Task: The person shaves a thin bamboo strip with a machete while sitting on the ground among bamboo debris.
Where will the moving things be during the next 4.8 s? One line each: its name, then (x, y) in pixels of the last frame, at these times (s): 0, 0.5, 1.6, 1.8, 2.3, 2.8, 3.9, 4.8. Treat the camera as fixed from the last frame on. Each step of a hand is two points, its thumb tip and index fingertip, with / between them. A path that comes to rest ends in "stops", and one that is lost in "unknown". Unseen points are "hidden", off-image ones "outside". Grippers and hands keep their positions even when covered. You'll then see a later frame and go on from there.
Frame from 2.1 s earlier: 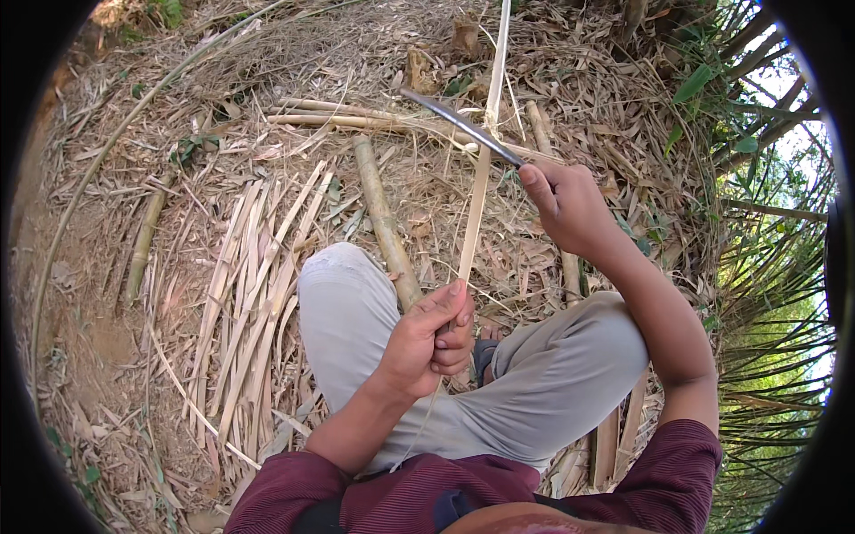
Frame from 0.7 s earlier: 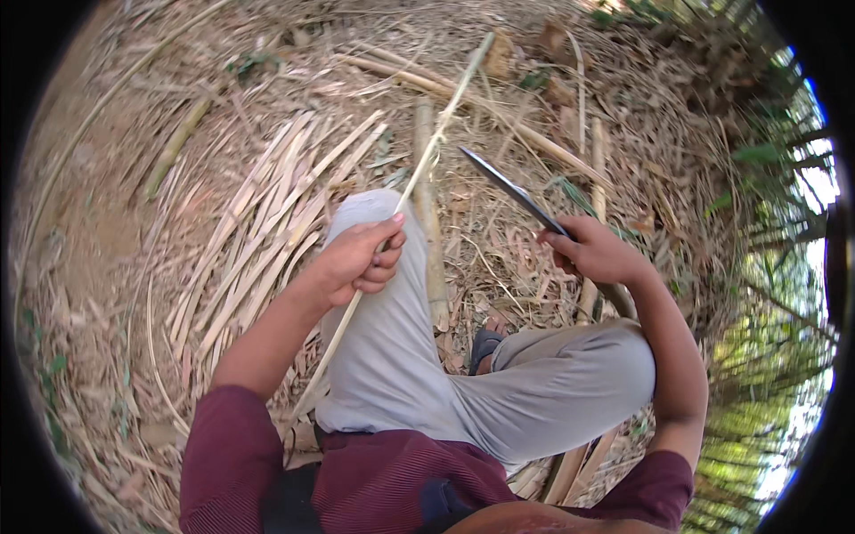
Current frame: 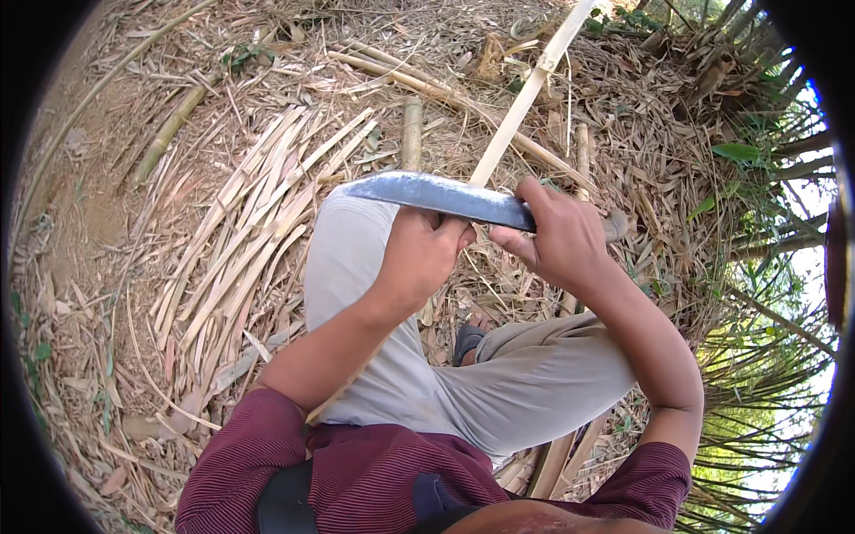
steel machete with wooden handle: (481, 204) (494, 222) (558, 155) (513, 232) (505, 236) (516, 210) (566, 133) (670, 107)
long thin pale bamboo strip: (474, 184) (502, 195) (507, 224) (516, 202) (513, 199) (525, 183) (505, 214) (531, 228)
left hand: (467, 213)/(473, 218) (486, 232)/(485, 271) (483, 270)/(480, 300) (485, 280)/(480, 309) (479, 298)/(471, 328) (487, 285)/(483, 316) (479, 253)/(475, 285) (476, 302)/(462, 334)
right hand: (487, 232)/(530, 208) (518, 214)/(562, 207) (547, 197)/(589, 194) (534, 213)/(578, 196) (516, 268)/(559, 233) (517, 240)/(564, 219) (549, 195)/(581, 192) (665, 131)/(661, 163)

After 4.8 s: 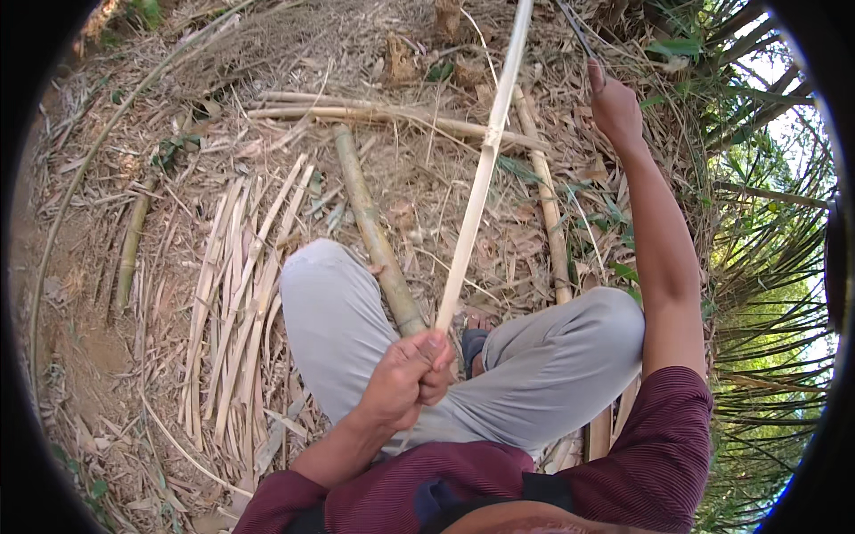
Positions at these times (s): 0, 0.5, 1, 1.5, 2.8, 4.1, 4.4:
steel machete with wooden handle: (581, 37) (540, 73) (491, 104) (518, 108) (421, 143) (446, 157) (446, 156)
long thin pale bamboo strip: (468, 238) (428, 200) (420, 247) (431, 254) (373, 184) (210, 215) (216, 197)
left hand: (437, 334)/(436, 368) (406, 272)/(413, 303) (389, 248)/(433, 286) (245, 252)/(352, 208) (345, 279)/(369, 298) (257, 339)/(192, 336) (118, 277)/(76, 257)
right hand: (585, 65)/(595, 100) (552, 82)/(544, 128) (456, 113)/(441, 127) (478, 112)/(489, 127) (427, 169)/(441, 185) (426, 169)/(443, 182) (429, 167)/(449, 177)

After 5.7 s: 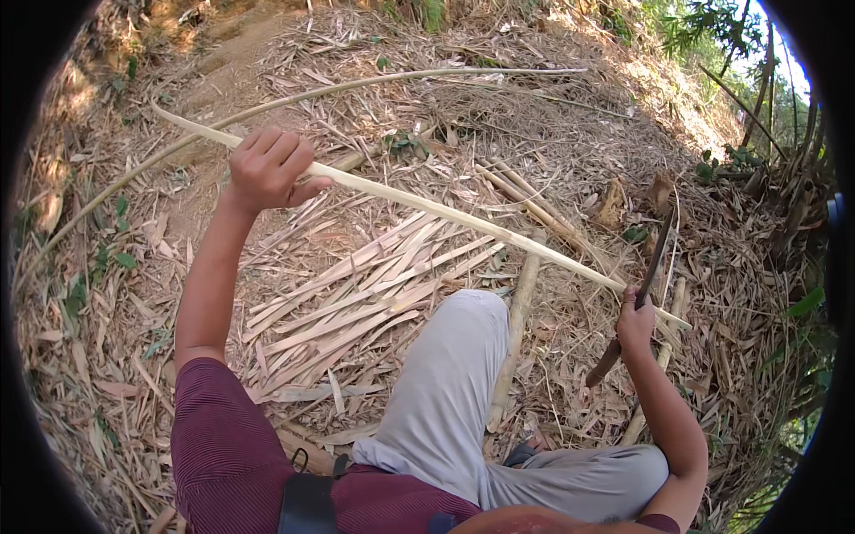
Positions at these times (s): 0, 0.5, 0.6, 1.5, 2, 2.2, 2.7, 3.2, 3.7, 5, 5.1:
steel machete with wooden handle: (644, 291) (601, 289) (597, 289) (606, 275) (557, 331) (550, 337) (582, 307) (545, 342) (562, 303) (544, 341) (568, 320)
long thin pale bamboo strip: (421, 204) (412, 300) (408, 313) (544, 301) (569, 319) (556, 315) (554, 323) (559, 316) (576, 305) (557, 325) (554, 331)
left hand: (336, 179)/(304, 155) (327, 307)/(318, 279) (365, 313)/(357, 273) (552, 306)/(534, 315) (549, 334)/(554, 342) (539, 335)/(544, 338) (544, 342)/(546, 357) (535, 348)/(535, 350) (538, 319)/(549, 338) (534, 341)/(538, 351) (539, 343)/(541, 353)
right hand: (628, 287)/(624, 296) (582, 297)/(587, 301) (578, 295)/(584, 298) (597, 290)/(609, 279) (551, 349)/(580, 337) (543, 358)/(575, 338) (593, 310)/(621, 307) (539, 358)/(573, 349) (565, 326)/(564, 334) (546, 360)/(584, 349) (563, 344)/(596, 341)

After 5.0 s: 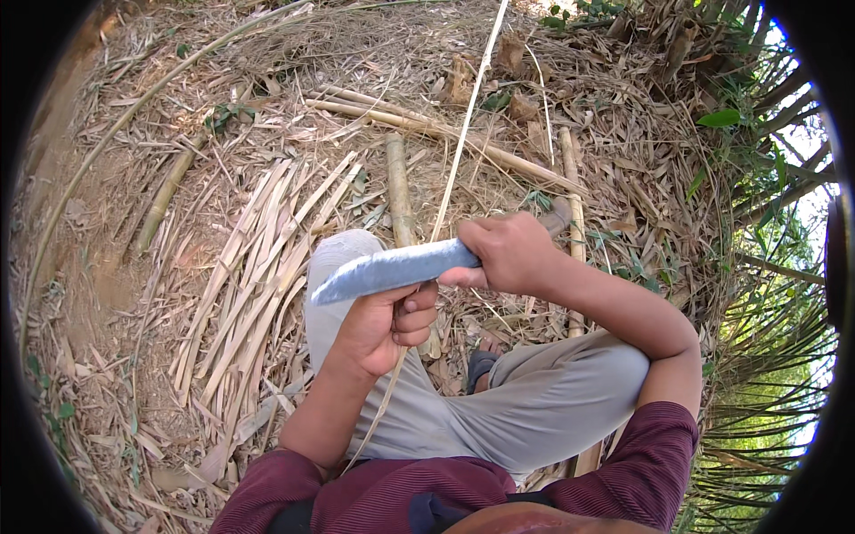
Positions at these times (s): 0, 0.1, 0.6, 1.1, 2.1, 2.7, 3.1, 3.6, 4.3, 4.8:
steel machete with wooden handle: (430, 260) (447, 224) (435, 256) (457, 209) (461, 179) (490, 147) (466, 175) (526, 125) (512, 135) (428, 191)
long thin pale bamboo strip: (434, 238) (434, 247) (448, 228) (435, 239) (425, 247) (430, 241) (442, 247) (415, 261) (407, 278) (398, 260)
left hand: (416, 268)/(426, 276) (421, 269)/(430, 279) (428, 275)/(443, 289) (413, 276)/(430, 291) (392, 311)/(410, 324) (385, 320)/(396, 339) (396, 324)/(404, 342) (382, 298)/(398, 316) (395, 291)/(406, 313) (386, 273)/(396, 300)
right hand: (442, 281)/(481, 247) (453, 255)/(492, 232) (450, 275)/(486, 245) (463, 233)/(505, 215) (464, 204)/(503, 197) (487, 170)/(525, 175) (470, 184)/(511, 184) (511, 124)/(505, 173) (483, 152)/(486, 181) (434, 231)/(479, 201)

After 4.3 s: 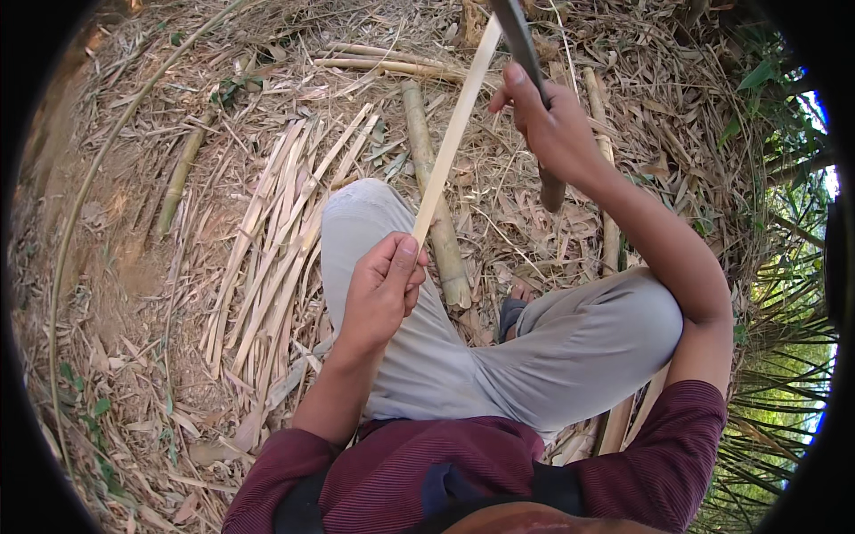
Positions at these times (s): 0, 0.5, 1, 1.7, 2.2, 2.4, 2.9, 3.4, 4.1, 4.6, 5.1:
steel machete with wooden handle: (526, 64) (438, 129) (448, 151) (479, 123) (536, 23) (451, 165) (487, 71) (491, 108) (455, 124) (566, 218) (471, 140)
long thin pale bamboo strip: (423, 224) (410, 205) (419, 199) (430, 190) (445, 194) (421, 199) (425, 200) (410, 205) (377, 218) (232, 165) (372, 221)
left hand: (411, 239)/(425, 262) (398, 220)/(412, 249) (404, 229)/(416, 264) (415, 250)/(423, 280) (414, 274)/(419, 303) (407, 254)/(413, 284) (398, 286)/(405, 317) (376, 303)/(388, 330) (355, 285)/(367, 308) (227, 169)/(236, 186) (368, 220)/(374, 233)
right hand: (495, 83)/(504, 116) (448, 171)/(496, 137) (457, 178)/(504, 139) (486, 149)/(529, 137) (523, 70)/(546, 99) (458, 190)/(501, 164) (492, 97)/(526, 110) (495, 127)/(531, 132) (464, 144)/(503, 153) (556, 224)/(558, 230) (492, 157)/(485, 142)

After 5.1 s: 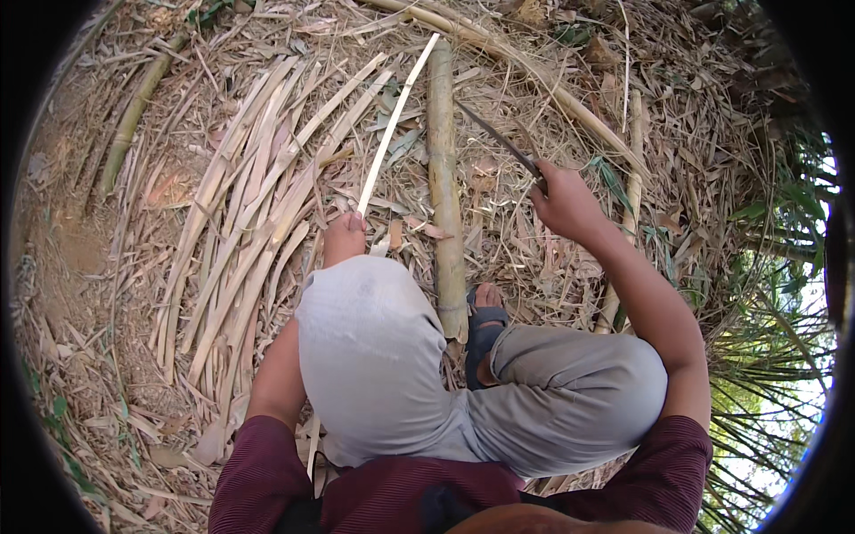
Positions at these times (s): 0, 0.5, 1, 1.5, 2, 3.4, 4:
steel machete with wooden handle: (518, 156) (448, 241) (465, 210) (476, 186) (461, 210) (436, 126) (423, 94)
long thin pale bamboo strip: (361, 214) (401, 284) (407, 302) (403, 309) (394, 311) (349, 88) (238, 52)
left hand: (357, 213)/(361, 228) (398, 289)/(402, 305) (401, 306)/(406, 324) (399, 310)/(404, 331) (388, 313)/(392, 335) (390, 115)/(341, 94) (595, 154)/(499, 103)
right hand: (539, 188)/(534, 164) (480, 253)/(484, 233) (494, 229)/(502, 216) (503, 211)/(512, 201) (496, 223)/(505, 211) (455, 165)/(465, 134) (446, 136)/(445, 130)

